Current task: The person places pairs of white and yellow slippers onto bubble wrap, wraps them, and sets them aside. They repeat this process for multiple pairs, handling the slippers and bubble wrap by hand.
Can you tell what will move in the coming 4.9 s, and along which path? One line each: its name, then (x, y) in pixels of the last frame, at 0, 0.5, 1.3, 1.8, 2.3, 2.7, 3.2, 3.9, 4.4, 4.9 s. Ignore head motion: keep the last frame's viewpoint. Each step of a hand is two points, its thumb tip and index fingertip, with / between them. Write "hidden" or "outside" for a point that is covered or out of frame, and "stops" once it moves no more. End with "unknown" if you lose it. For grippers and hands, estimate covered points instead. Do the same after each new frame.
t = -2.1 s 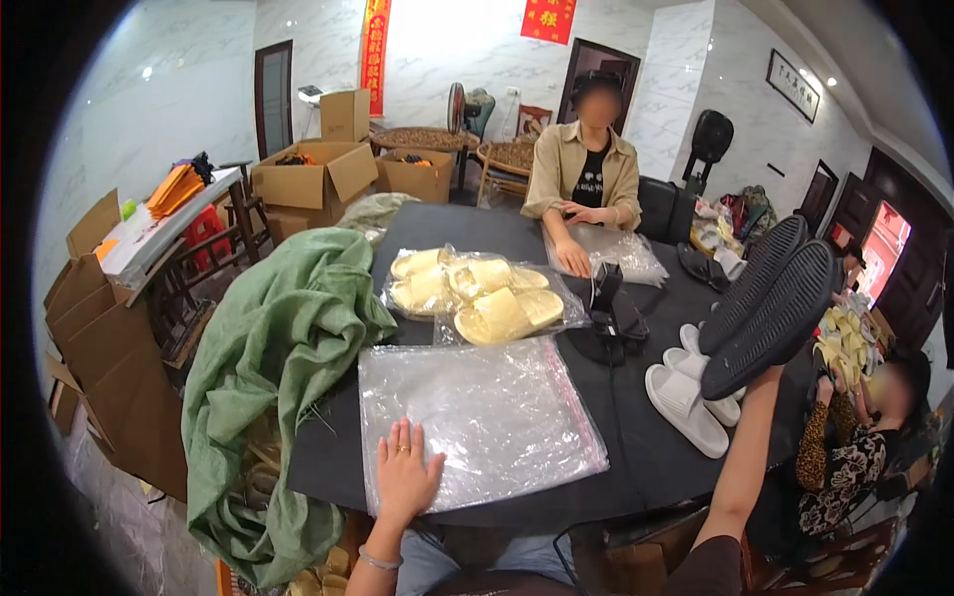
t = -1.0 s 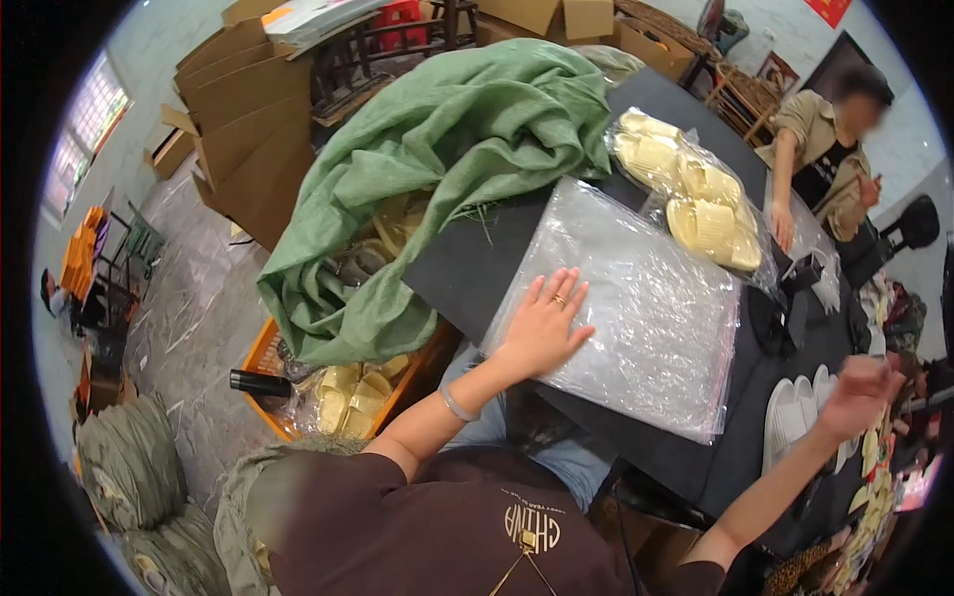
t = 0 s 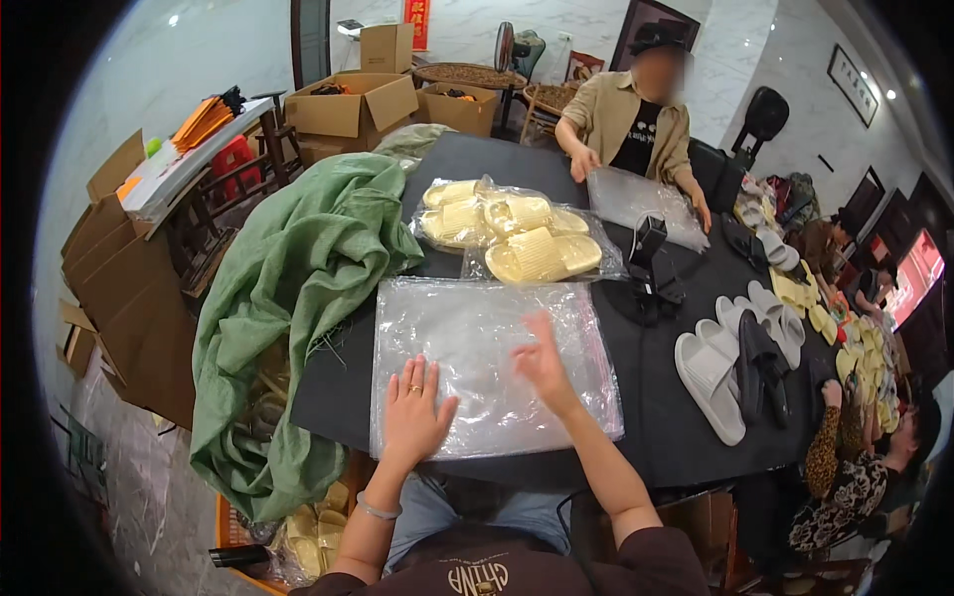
pair of off-white slippers: hidden hidden hidden hidden hidden hidden (228, 372) (384, 166) (506, 329) (494, 362)
clear plastic bag: hidden hidden hidden hidden hidden hidden (228, 372) (380, 157) (507, 333) (490, 365)
left hand: (453, 400)/(432, 366) (453, 402)/(431, 367) (266, 404)/(259, 400) (271, 419)/(264, 406) (264, 435)/(256, 423) (260, 426)/(252, 417) (182, 351)/(179, 346) (279, 35)/(273, 66) (396, 288)/(399, 300) (404, 388)/(392, 369)
right hand: (520, 357)/(523, 325) (686, 335)/(666, 310) (501, 381)/(494, 391) (519, 378)/(506, 383) (527, 366)/(511, 367) (649, 318)/(628, 295) (653, 317)/(626, 298) (647, 313)/(622, 290) (611, 346)/(620, 321) (656, 321)/(638, 318)

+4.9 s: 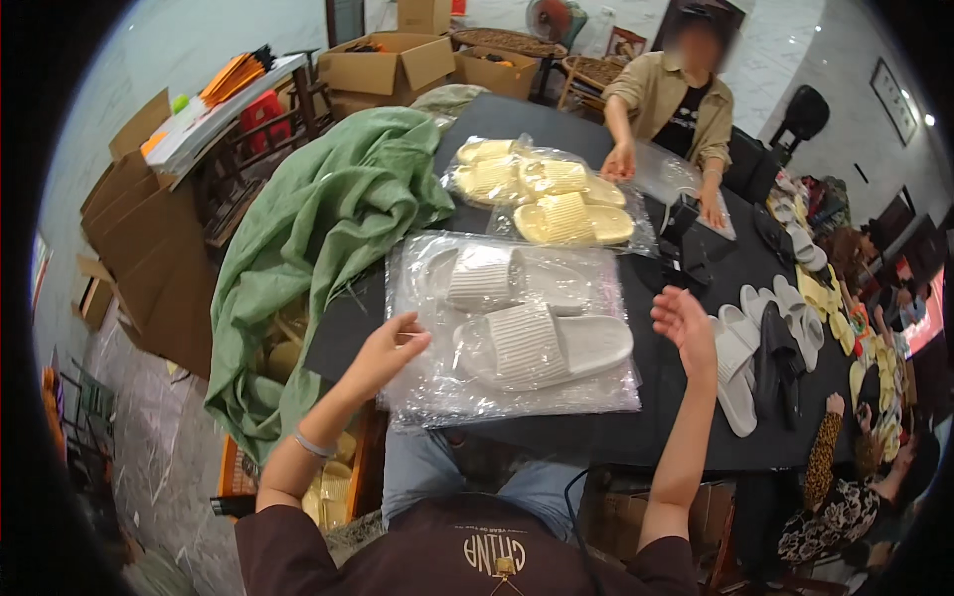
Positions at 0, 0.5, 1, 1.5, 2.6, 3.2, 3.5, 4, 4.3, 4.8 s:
pair of off-white slippers: (519, 317) (519, 317) (519, 317) (493, 316) (548, 314) (601, 302) (719, 280) (494, 305) (425, 329) (497, 319)
clear plastic bag: (514, 320) (506, 322) (496, 321) (485, 323) (485, 324) (479, 318) (485, 317) (526, 332) stops
left hand: (425, 336)/(414, 317) (420, 338)/(408, 333) (402, 391)/(386, 365) (409, 398)/(393, 367) (379, 401)/(383, 381) (385, 379)/(385, 366) (406, 383)/(401, 367) (407, 354)/(400, 328) (412, 350)/(411, 323) (424, 344)/(414, 311)
right hand: (684, 295)/(666, 290) (624, 328)/(613, 329) (582, 335)/(571, 306) (512, 312)/(499, 303) (580, 304)/(574, 288) (599, 300)/(602, 286) (749, 252)/(743, 244) (533, 251)/(525, 228) (431, 298)/(436, 285) (504, 309)/(507, 298)

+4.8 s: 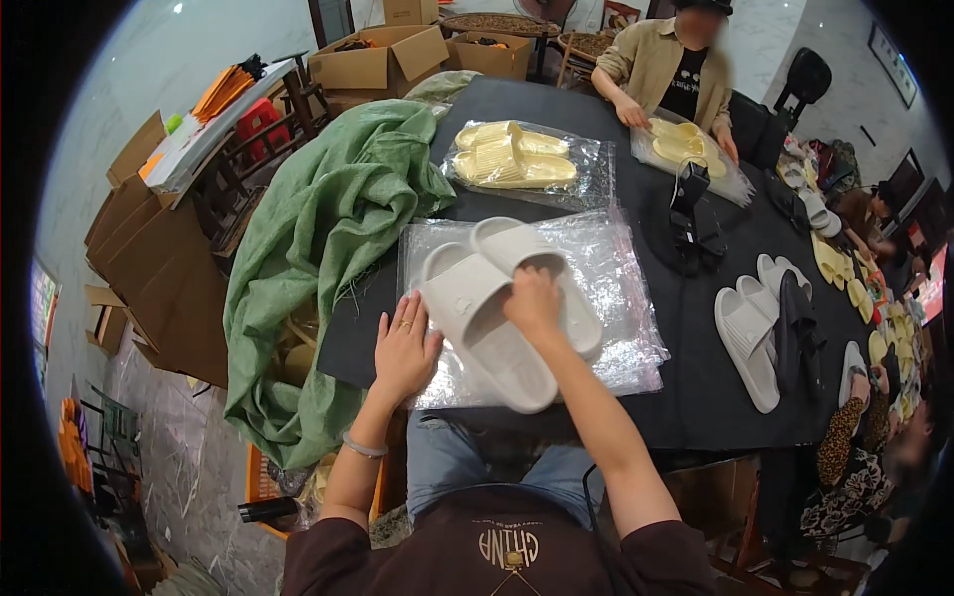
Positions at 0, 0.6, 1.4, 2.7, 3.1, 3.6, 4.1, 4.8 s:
pair of off-white slippers: (507, 305) (611, 288) (567, 315) (506, 290) (587, 287) stops
left hand: (435, 336)/(423, 304) (442, 336)/(424, 300) (445, 340)/(423, 301) (456, 276)/(460, 241) (464, 269)/(457, 238) (448, 259)/(431, 228) (437, 259)/(430, 229) (434, 258)/(427, 228)
right hand: (515, 295)/(516, 283) (617, 265)/(627, 264) (573, 303)/(583, 291) (509, 280)/(517, 264) (588, 272)/(606, 259) (588, 270)/(607, 264) (587, 270)/(607, 257) (584, 269)/(605, 255)

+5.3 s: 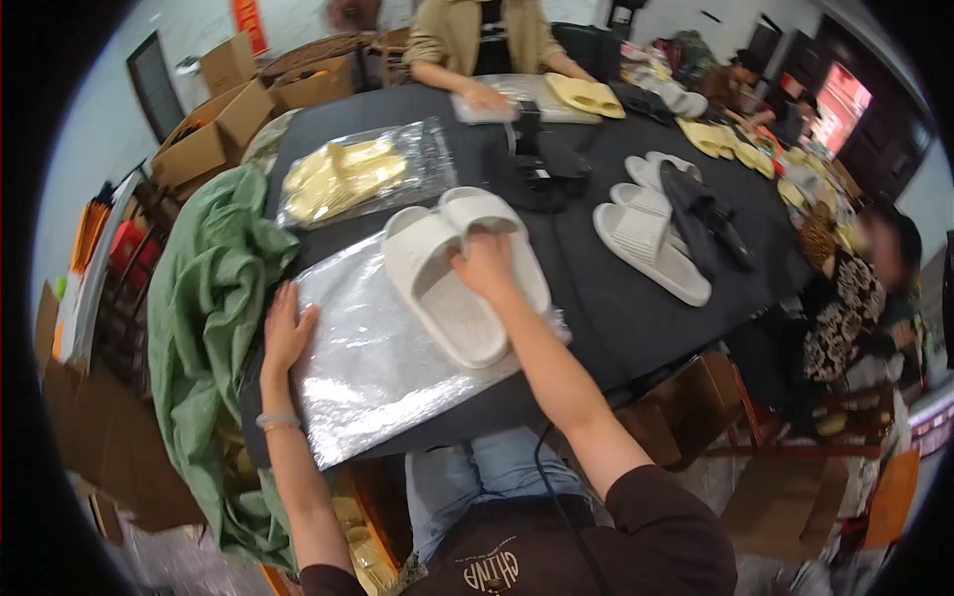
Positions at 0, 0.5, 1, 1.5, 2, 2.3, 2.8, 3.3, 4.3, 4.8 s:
pair of off-white slippers: (465, 271) (461, 268) (462, 271) (458, 270) (460, 271) (462, 270) (465, 271) (413, 301) (445, 304) (446, 303)
left hand: (313, 309)/(293, 282) (306, 309)/(287, 283) (296, 315)/(285, 293) (298, 314)/(285, 290) (303, 313)/(287, 289) (303, 313)/(289, 289) (304, 315)/(289, 290) (311, 304)/(294, 281) (325, 307)/(311, 274) (343, 310)/(342, 277)
right hand: (455, 252)/(472, 229) (448, 255)/(464, 229) (444, 259)/(459, 236) (444, 258)/(458, 235) (447, 256)/(460, 237) (449, 258)/(462, 236) (451, 253)/(465, 234) (421, 306)/(419, 281) (434, 303)/(436, 276) unknown

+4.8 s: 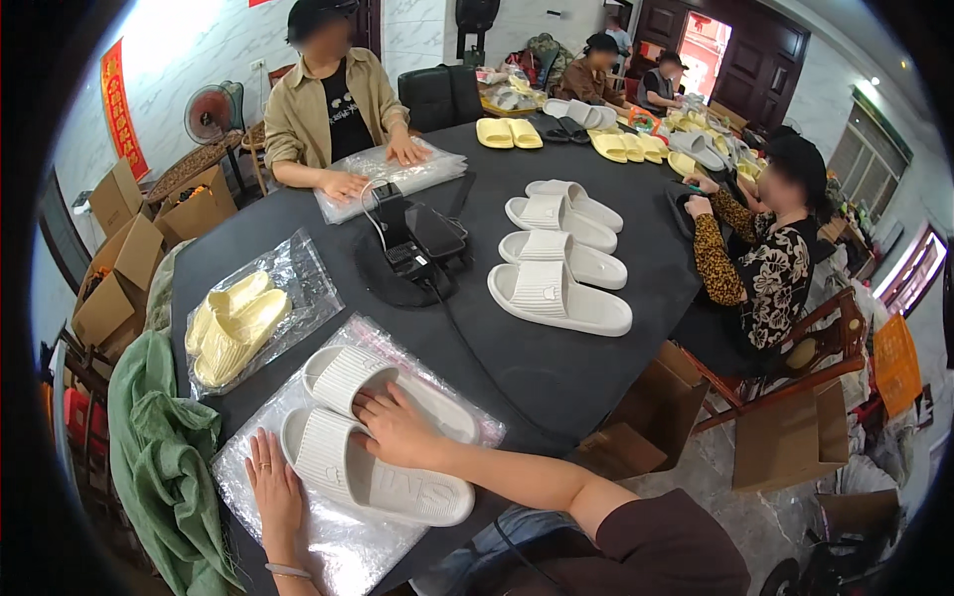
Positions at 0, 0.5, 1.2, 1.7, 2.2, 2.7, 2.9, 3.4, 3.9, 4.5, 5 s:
pair of off-white slippers: (376, 433) (376, 433) (375, 432) (394, 399) (540, 284) (566, 344) (569, 291) (569, 274) stops

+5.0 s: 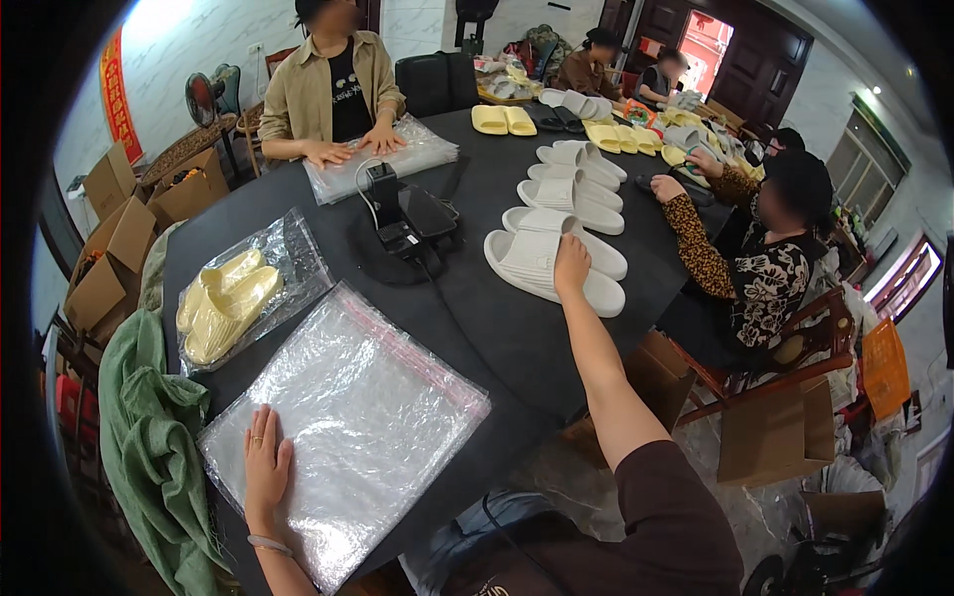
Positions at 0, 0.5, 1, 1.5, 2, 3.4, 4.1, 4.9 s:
right hand: (563, 243)/(565, 240) (563, 244)/(567, 240) (563, 243)/(566, 240) (565, 243)/(568, 240) (548, 228)/(554, 225) (386, 342)/(402, 308) (385, 361)/(392, 321) (385, 355)/(408, 342)

